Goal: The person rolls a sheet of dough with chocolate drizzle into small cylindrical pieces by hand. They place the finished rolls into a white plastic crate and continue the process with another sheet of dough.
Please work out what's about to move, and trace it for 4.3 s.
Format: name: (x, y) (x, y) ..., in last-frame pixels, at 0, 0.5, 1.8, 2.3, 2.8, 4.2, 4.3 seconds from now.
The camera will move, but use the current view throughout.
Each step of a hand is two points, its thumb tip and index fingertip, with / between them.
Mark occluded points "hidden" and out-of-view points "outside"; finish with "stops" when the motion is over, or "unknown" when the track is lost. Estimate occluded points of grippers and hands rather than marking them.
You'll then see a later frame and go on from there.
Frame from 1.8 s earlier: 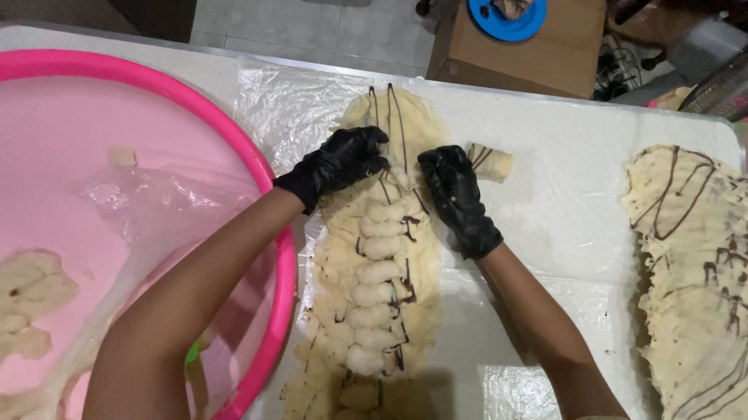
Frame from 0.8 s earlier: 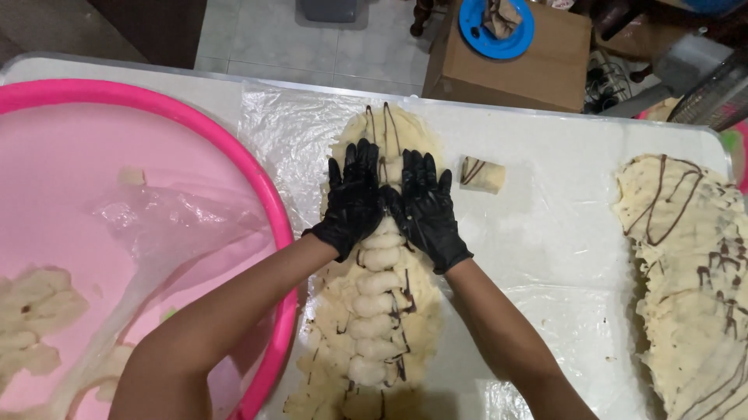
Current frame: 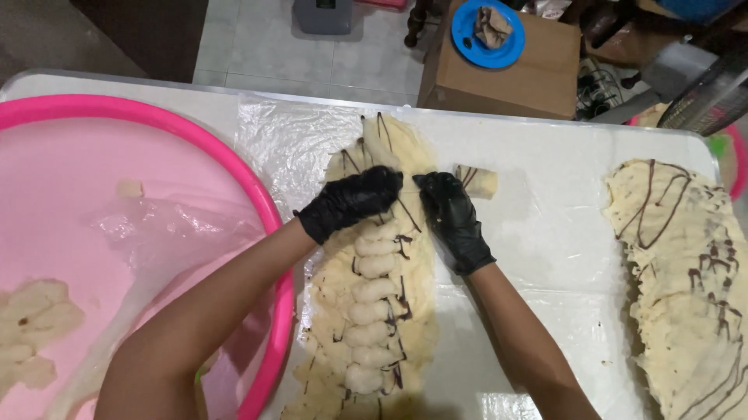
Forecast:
chocolate-striped dough roll: (403, 181) (396, 171) (379, 166) (374, 152) (375, 144) (469, 146) (469, 146)
left hand: (360, 170)/(376, 164) (384, 167)/(385, 161) (378, 149)/(353, 116) (366, 174)/(371, 156) (371, 153)/(372, 128) (338, 212)/(338, 210) (334, 197)/(338, 201)
right hand: (428, 181)/(423, 180) (424, 167)/(416, 170) (385, 203)/(377, 185) (385, 160)/(381, 137) (382, 154)/(376, 128) (456, 162)/(427, 159) (451, 162)/(425, 159)

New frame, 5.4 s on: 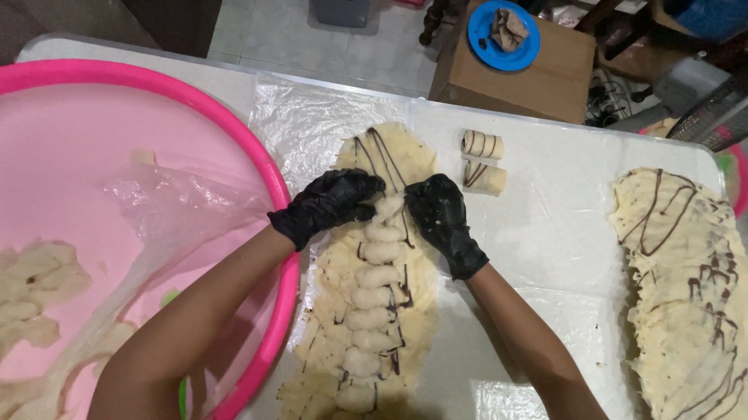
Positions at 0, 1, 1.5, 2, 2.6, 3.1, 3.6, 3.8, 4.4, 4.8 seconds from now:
chocolate-striped dough roll: (389, 205) (386, 195) (396, 186) (416, 192) (389, 175) (388, 176) (397, 182) (390, 181) (390, 156) (391, 154)
left hand: (374, 213)/(381, 185) (383, 218)/(367, 178) (336, 173)/(349, 167) (406, 212)/(415, 195) (397, 148)/(385, 118) (381, 156)/(377, 130) (391, 164)/(403, 150) (376, 164)/(392, 143) (374, 157)/(369, 136) (380, 161)/(380, 130)
right hand: (415, 189)/(414, 180) (396, 217)/(408, 179) (430, 203)/(429, 180) (427, 204)/(427, 185) (400, 199)/(390, 174) (389, 214)/(385, 189) (423, 169)/(418, 143) (400, 191)/(400, 164) (405, 154)/(409, 134) (394, 167)/(393, 145)

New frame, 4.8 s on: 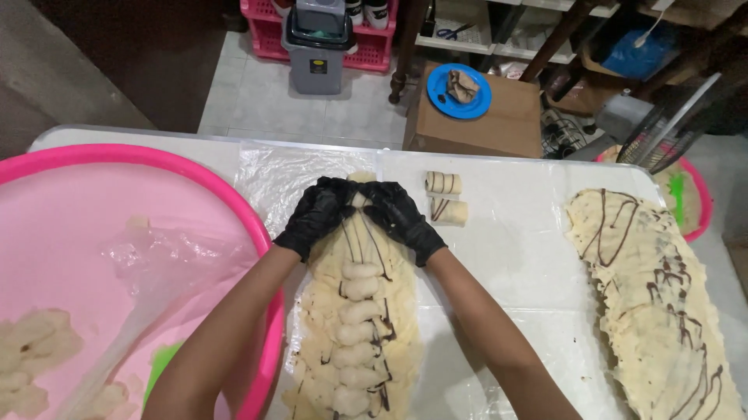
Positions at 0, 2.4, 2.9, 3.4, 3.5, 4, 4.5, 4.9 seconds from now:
chocolate-striped dough roll: (449, 211) hidden (471, 196) outside outside outside outside outside
chocolate-striped dough roll: (443, 183) hidden (486, 181) outside outside outside outside outside
chocolate-striped dough roll: (360, 196) hidden hidden (489, 406) (498, 411) outside outside outside
right hand: (364, 207)/(361, 187) (415, 169)/(437, 166) (470, 175)/(478, 176) outside/(505, 387) outside outside outside outside

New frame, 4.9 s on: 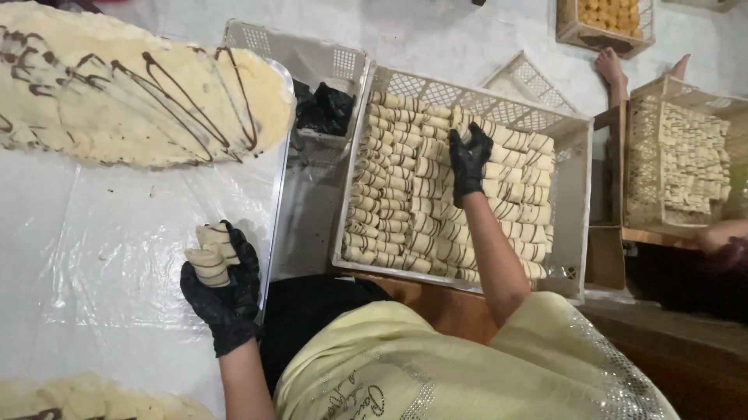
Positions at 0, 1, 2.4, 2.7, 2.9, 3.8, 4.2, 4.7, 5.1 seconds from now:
chocolate-striped dough roll: (463, 126) (434, 124) hidden hidden hidden hidden hidden hidden hidden
chocolate-striped dough roll: (208, 266) (212, 264) (304, 242) (323, 234) (371, 174) (425, 108) hidden hidden hidden
chocolate-striped dough roll: (217, 240) (221, 238) (266, 242) (270, 245) (277, 248) (284, 245) (300, 237) (369, 248) (391, 225)
left hand: (185, 258)/(205, 225) (194, 255)/(218, 226) (261, 233)/(252, 228) (255, 236)/(260, 240) (273, 243)/(270, 246) (278, 251)/(278, 233) (299, 226)/(290, 227) (382, 272)/(354, 222) (323, 262)/(277, 221)
right hand: (451, 129)/(475, 122) (421, 121)/(455, 112) (288, 235)/(293, 218) (329, 219)/(325, 205) (376, 158)/(374, 164) (420, 102)/(432, 99) (409, 100)/(422, 88) (371, 238)/(367, 228) (394, 225)/(383, 211)

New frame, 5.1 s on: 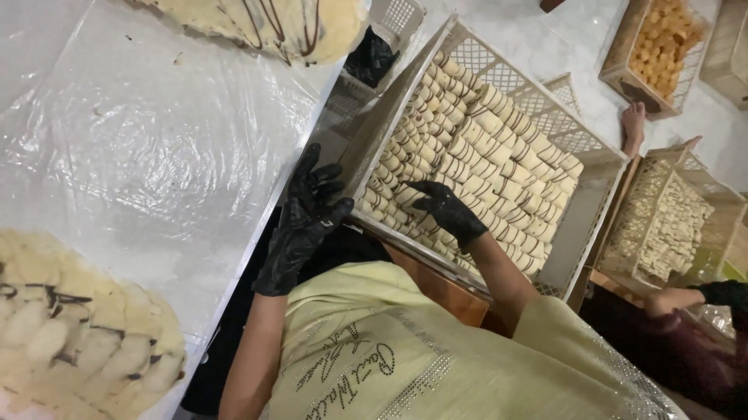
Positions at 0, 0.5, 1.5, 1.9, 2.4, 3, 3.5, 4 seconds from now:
left hand: (352, 209)/(314, 149) (263, 174)/(278, 150) outside outside outside outside outside outside
right hand: (415, 198)/(408, 180) (412, 200)/(404, 185) outside outside outside outside outside outside

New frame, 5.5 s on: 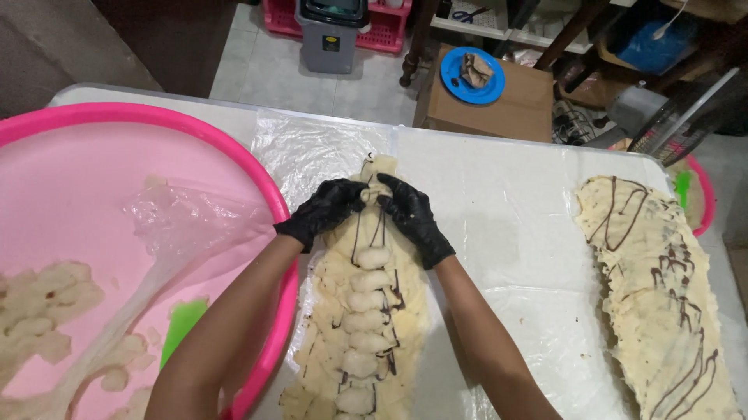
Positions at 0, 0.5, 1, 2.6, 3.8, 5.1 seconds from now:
chocolate-striped dough roll: (374, 192) (370, 183) (378, 161) (455, 206) stops
chocolate-striped dough roll: (374, 257) (374, 257) (374, 257) (355, 229) (391, 221) (370, 213)
left hand: (357, 211)/(367, 183) (370, 200)/(365, 168) (366, 158)/(367, 150) (357, 222)/(356, 196) (353, 216)/(365, 212) (371, 206)/(364, 182)
right hand: (374, 203)/(375, 181) (381, 194)/(377, 176) (395, 147)/(397, 138) (352, 254)/(353, 220) (411, 242)/(408, 224) (361, 251)/(361, 225)

